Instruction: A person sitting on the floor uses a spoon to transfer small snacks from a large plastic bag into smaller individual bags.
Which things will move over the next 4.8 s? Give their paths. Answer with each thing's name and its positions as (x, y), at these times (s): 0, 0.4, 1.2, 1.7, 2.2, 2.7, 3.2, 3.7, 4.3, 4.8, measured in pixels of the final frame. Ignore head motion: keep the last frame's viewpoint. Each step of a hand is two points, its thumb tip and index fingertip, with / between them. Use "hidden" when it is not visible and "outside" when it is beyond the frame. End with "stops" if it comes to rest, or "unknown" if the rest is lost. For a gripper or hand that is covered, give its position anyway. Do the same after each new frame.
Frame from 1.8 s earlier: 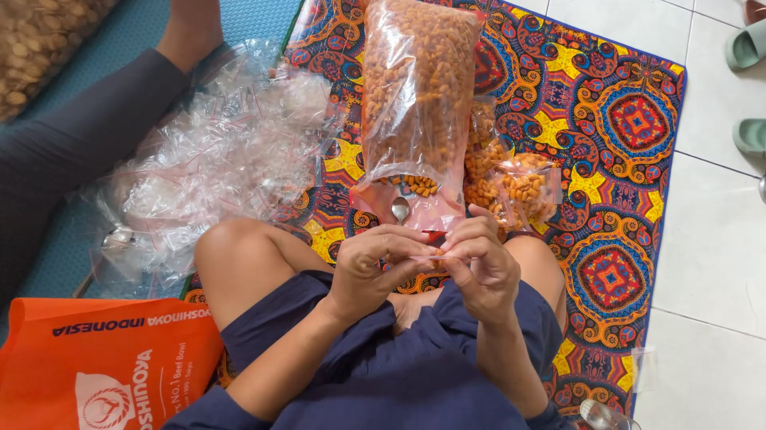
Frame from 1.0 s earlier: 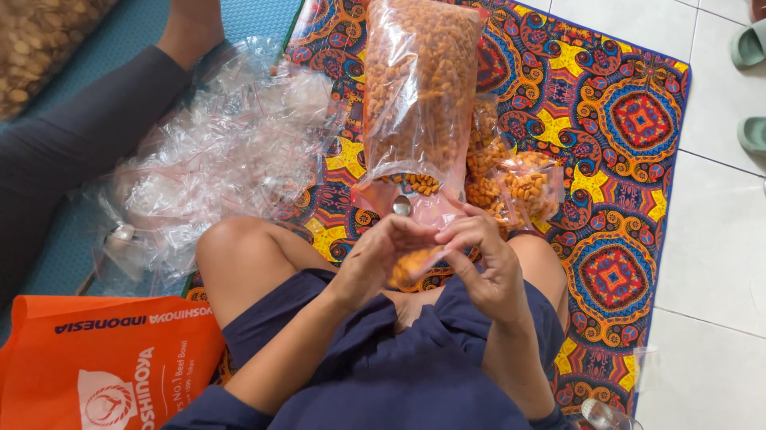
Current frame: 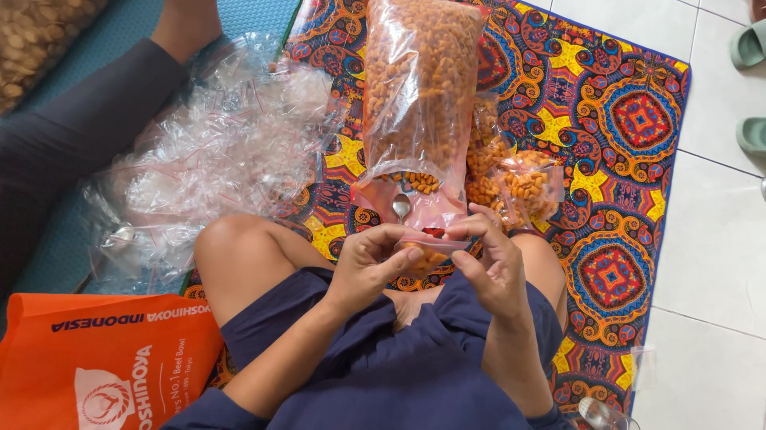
small filled snack bag: (429, 256) (426, 259) (427, 260) (424, 262) (442, 265) (526, 182) (525, 171) stops
small clear zip bag: hidden hidden hidden hidden hidden hidden (259, 161) (351, 176) (422, 222) (409, 219)
left hand: (425, 255)/(430, 238) (429, 256)/(433, 237) (433, 268)/(433, 241) (424, 263)/(423, 258) (398, 241)/(413, 246) (313, 200)/(307, 186) (256, 165)/(254, 164) (334, 184)/(323, 162) (403, 216)/(398, 188) (366, 204)/(360, 189)
right hand: (450, 250)/(445, 236) (445, 249)/(445, 251) (430, 253)/(433, 249) (423, 264)/(430, 262) (456, 254)/(453, 255) (506, 209)/(514, 180) (504, 191)/(531, 155) (467, 212)/(467, 188) (457, 209)/(449, 186) (445, 224)/(456, 221)

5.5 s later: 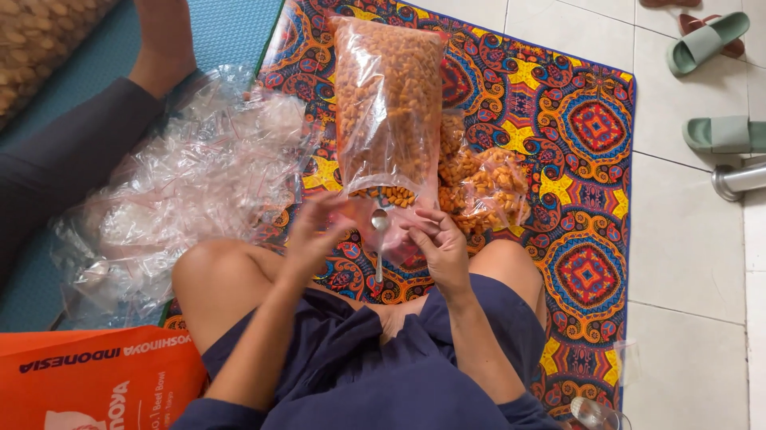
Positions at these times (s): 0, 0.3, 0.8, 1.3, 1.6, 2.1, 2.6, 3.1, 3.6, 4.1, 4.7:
small clear zip bag: (405, 236) (401, 236) (402, 234) (399, 240) (387, 249) (378, 254) (367, 251) (365, 249) (347, 234) (330, 227) (324, 229)
left hand: (352, 226)/(335, 191) (403, 236)/(399, 212) (398, 237)/(389, 214) (398, 250)/(393, 212) (390, 264)/(397, 219) (364, 262)/(391, 226) (379, 265)/(382, 233) (392, 255)/(384, 220) (373, 243)/(360, 212) (356, 228)/(339, 197) (349, 228)/(333, 202)
right hand: (412, 230)/(418, 212) (398, 240)/(406, 216) (410, 237)/(409, 232) (390, 249)/(398, 249) (392, 264)/(400, 269) (385, 270)/(387, 270) (386, 256)/(375, 250) (391, 236)/(373, 233) (329, 296)/(329, 291) (319, 331)/(315, 324) (386, 273)/(373, 267)

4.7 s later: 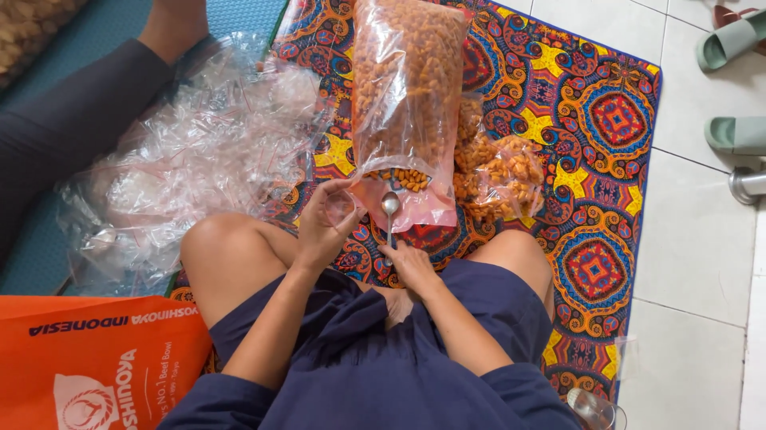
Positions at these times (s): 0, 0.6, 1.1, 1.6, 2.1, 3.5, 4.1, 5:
small clear zip bag: (340, 209) (331, 209) (315, 210) (321, 211) (331, 216) (348, 221) stops
metal spoon: (390, 222) (384, 195) (376, 174) (366, 172) (371, 194) (399, 212) (407, 209) (397, 211)
left hand: (366, 209)/(351, 181) (356, 212)/(341, 187) (342, 215)/(326, 189) (345, 213)/(332, 189) (355, 218)/(341, 194) (372, 228)/(357, 203) stops
right hand: (396, 257)/(382, 250) (397, 208)/(395, 211) (393, 169)/(391, 167) (383, 197)/(382, 179) (393, 215)/(389, 199) (428, 218)/(420, 215) (453, 215)/(443, 213) (425, 226)/(419, 218)

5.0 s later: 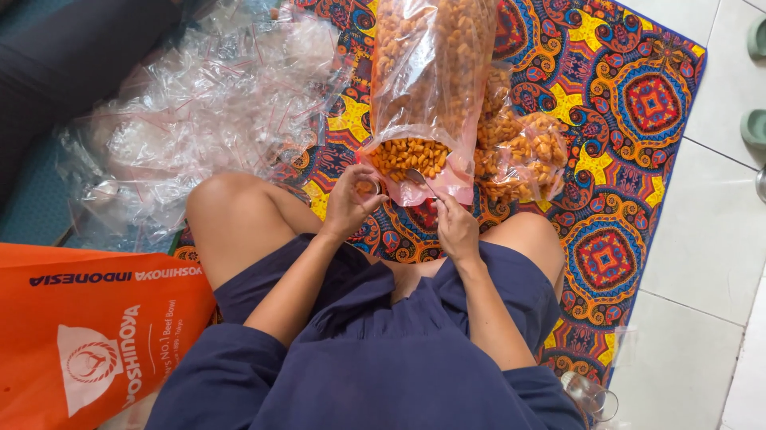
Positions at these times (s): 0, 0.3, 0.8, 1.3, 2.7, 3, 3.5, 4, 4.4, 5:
metal spoon: (426, 186) (420, 187) (422, 191) (412, 197) (418, 184) (406, 195) (404, 172) (403, 178) (404, 188) (416, 176)
right hand: (441, 202)/(436, 194) (438, 199)/(430, 192) (452, 198)/(443, 193) (446, 202)/(434, 199) (447, 194)/(439, 188) (441, 205)/(430, 198) (422, 187)/(415, 178) (431, 188)/(423, 182) (443, 201)/(431, 193) (433, 196)/(427, 186)

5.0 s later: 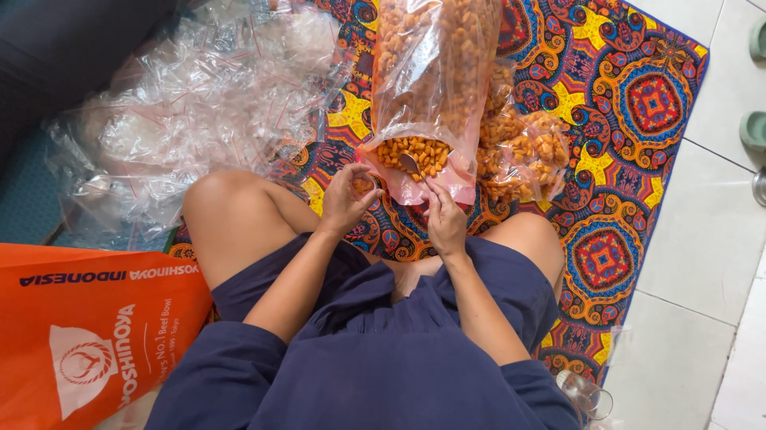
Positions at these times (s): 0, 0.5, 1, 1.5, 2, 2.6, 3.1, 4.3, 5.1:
right hand: (434, 194)/(428, 184) (434, 194)/(426, 185) (441, 196)/(431, 189) (451, 197)/(443, 192) (439, 208)/(430, 197) (423, 193)/(417, 182) (421, 195)/(416, 182) (438, 191)/(429, 184) (432, 198)/(426, 186)

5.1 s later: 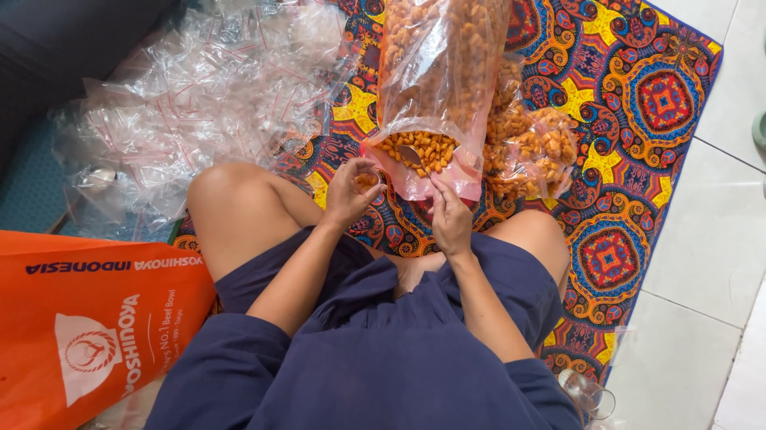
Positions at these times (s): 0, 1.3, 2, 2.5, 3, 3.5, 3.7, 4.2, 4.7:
metal spoon: (420, 166) (402, 185) (421, 170) (425, 171) (418, 176) (424, 177) (409, 183) (409, 163) (403, 167)
right hand: (437, 191)/(431, 179) (437, 200)/(427, 192) (437, 191)/(431, 179) (442, 192)/(436, 182) (441, 191)/(434, 183) (457, 191)/(448, 182) (446, 198)/(436, 187) (431, 187)/(425, 174) (419, 186)/(413, 175)

